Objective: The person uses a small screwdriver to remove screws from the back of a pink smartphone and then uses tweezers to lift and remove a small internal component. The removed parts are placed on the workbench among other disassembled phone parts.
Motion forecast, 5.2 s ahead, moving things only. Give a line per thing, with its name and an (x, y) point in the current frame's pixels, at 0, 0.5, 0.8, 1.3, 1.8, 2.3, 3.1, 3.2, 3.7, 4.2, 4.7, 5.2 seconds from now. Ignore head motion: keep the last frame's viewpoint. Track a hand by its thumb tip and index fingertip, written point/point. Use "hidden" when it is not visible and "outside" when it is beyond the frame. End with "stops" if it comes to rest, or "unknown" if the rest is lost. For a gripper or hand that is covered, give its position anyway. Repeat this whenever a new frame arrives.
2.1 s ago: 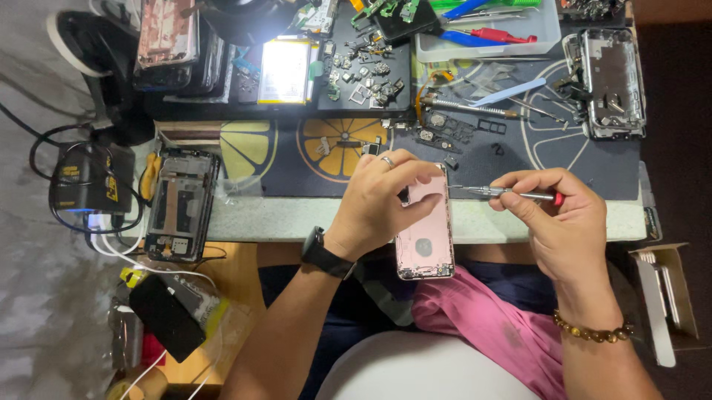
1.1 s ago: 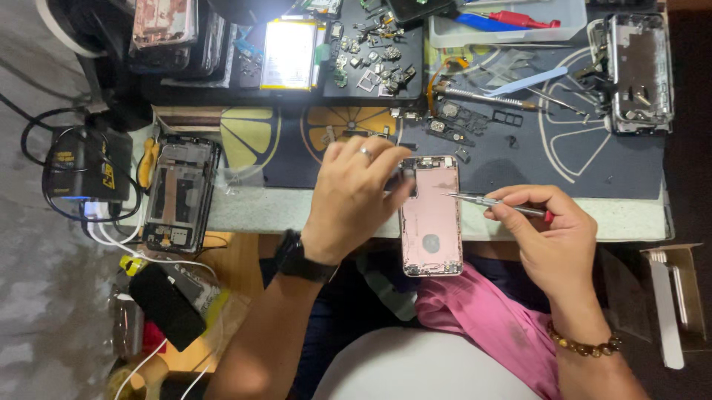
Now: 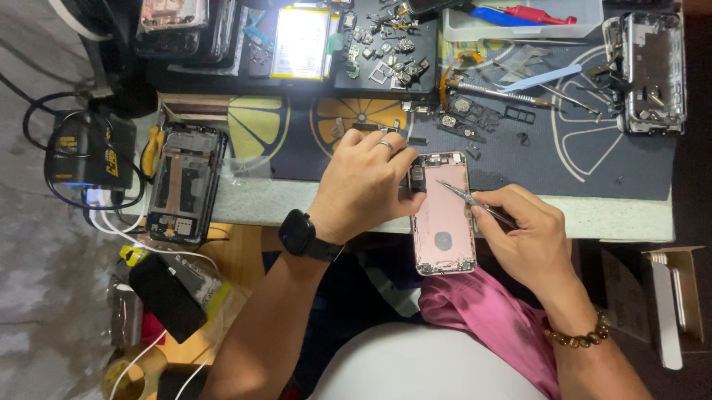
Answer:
small silver screwdriver with red cap: (482, 207) (483, 207) (480, 204) (482, 200) (492, 167) (509, 185) (465, 181) (467, 176) (456, 159) hidden hidden hidden
right hand: (477, 209)/(477, 194) (478, 210)/(477, 195) (478, 207)/(476, 192) (478, 204)/(478, 183) (489, 175)/(483, 159) (509, 190)/(522, 181) (470, 194)/(473, 178) (468, 182)/(469, 166) (452, 172)/(453, 148) (421, 158)/(433, 143) (430, 163)/(428, 157) (434, 157)/(425, 150)

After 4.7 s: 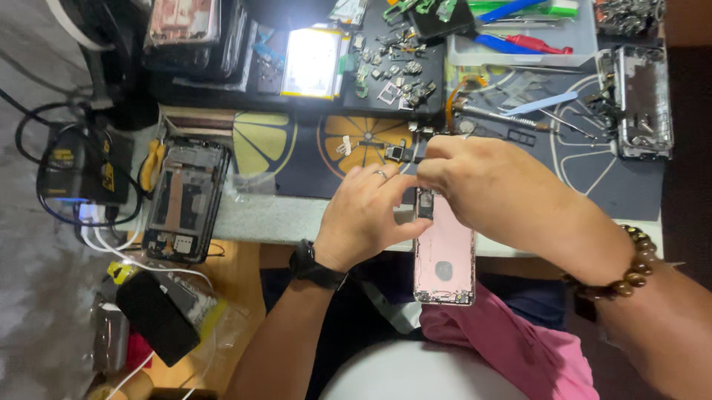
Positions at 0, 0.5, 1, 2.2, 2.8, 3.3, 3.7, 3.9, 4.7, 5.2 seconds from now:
small silver screwdriver with red cap: hidden hidden hidden hidden (499, 180) (508, 197) (503, 212) stops
left hand: (427, 223)/(416, 187) (429, 220)/(419, 187) (429, 215)/(420, 181) (429, 215)/(422, 181) (431, 213)/(424, 172) (442, 190)/(440, 186) (482, 134)/(477, 130) (483, 136)/(480, 125) (429, 200)/(430, 193) (425, 206)/(426, 178)
right hand: (436, 189)/(433, 183) (440, 184)/(432, 176) (450, 180)/(437, 173) (445, 182)/(433, 172) (499, 188)/(501, 179) (510, 204)/(516, 196) (506, 214)/(512, 207) stops

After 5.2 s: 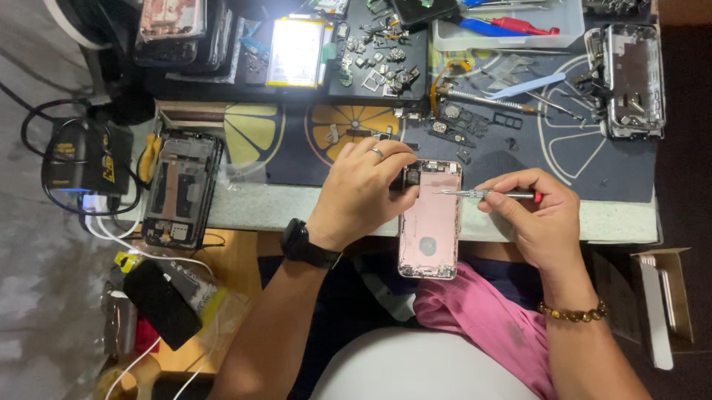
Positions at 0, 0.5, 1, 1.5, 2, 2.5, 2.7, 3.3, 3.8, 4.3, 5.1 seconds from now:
pink smartphone housing: (429, 220) (432, 220) (433, 219) (436, 220) (438, 220) (434, 221) (433, 221) (433, 223) (433, 222) (444, 217) (451, 209)
small silver screwdriver with red cap: (489, 194) (481, 197) (479, 197) (481, 199) (481, 199) (479, 198) (478, 199) (477, 201) (477, 199) (483, 200) (446, 201)
left hand: (413, 190)/(412, 161) (414, 202)/(414, 163) (417, 199)/(410, 138) (420, 196)/(409, 143) (421, 192)/(411, 159) (419, 182)/(412, 163) (418, 181)/(413, 163) (422, 211)/(416, 194) (423, 204)/(417, 185) stops
right hand: (493, 196)/(498, 188) (481, 201)/(484, 193) (480, 201)/(485, 196) (482, 201)/(488, 195) (480, 201)/(487, 195) (480, 201)/(486, 196) (480, 202)/(486, 196) (478, 203)/(485, 198) (479, 203)/(486, 197) (480, 208)/(489, 198) (445, 208)/(448, 195)

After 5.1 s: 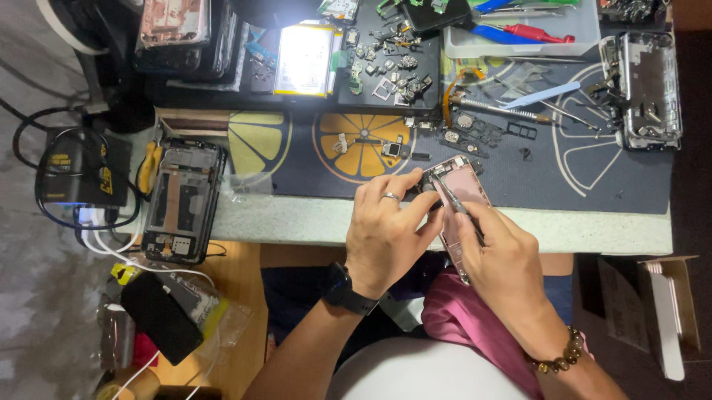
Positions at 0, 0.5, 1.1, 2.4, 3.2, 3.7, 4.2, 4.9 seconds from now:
right hand: (460, 218)/(463, 204) (458, 215)/(459, 203) (460, 214)/(459, 203) (454, 209)/(462, 205) stops

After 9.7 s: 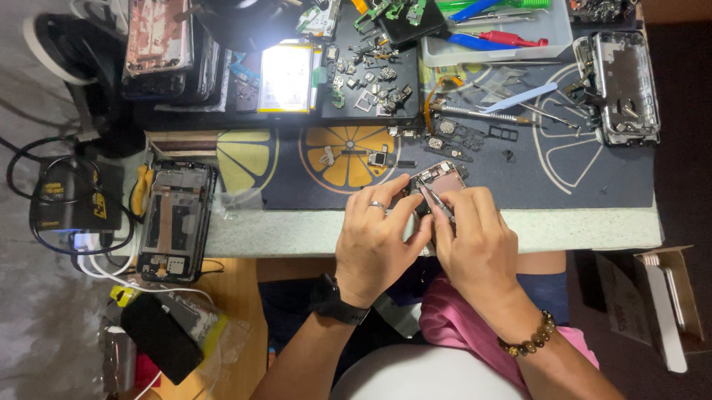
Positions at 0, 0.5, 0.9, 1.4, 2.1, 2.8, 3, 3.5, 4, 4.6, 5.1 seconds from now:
small silver screwdriver with red cap: (442, 206) (441, 205) (442, 205) (442, 205) (443, 205) (459, 214) (459, 220) (474, 232) (485, 239) (486, 214) (483, 203)
left hand: (426, 218)/(418, 197) (425, 218)/(417, 196) (426, 220)/(418, 197) (426, 218)/(418, 197) (426, 217)/(418, 194) (422, 200)/(418, 185) (430, 201)/(425, 180) (435, 160)/(431, 158) (462, 129)/(452, 125) (430, 214)/(410, 177) (429, 212)/(407, 182)
right hand: (436, 209)/(445, 198) (438, 207)/(443, 197) (437, 207)/(445, 199) (438, 210)/(445, 199) (440, 209)/(444, 201) (467, 211)/(455, 212) (467, 216)/(455, 219) (467, 229)/(464, 223) (473, 233)/(472, 224) (477, 214)/(484, 198) (468, 206)/(475, 195)

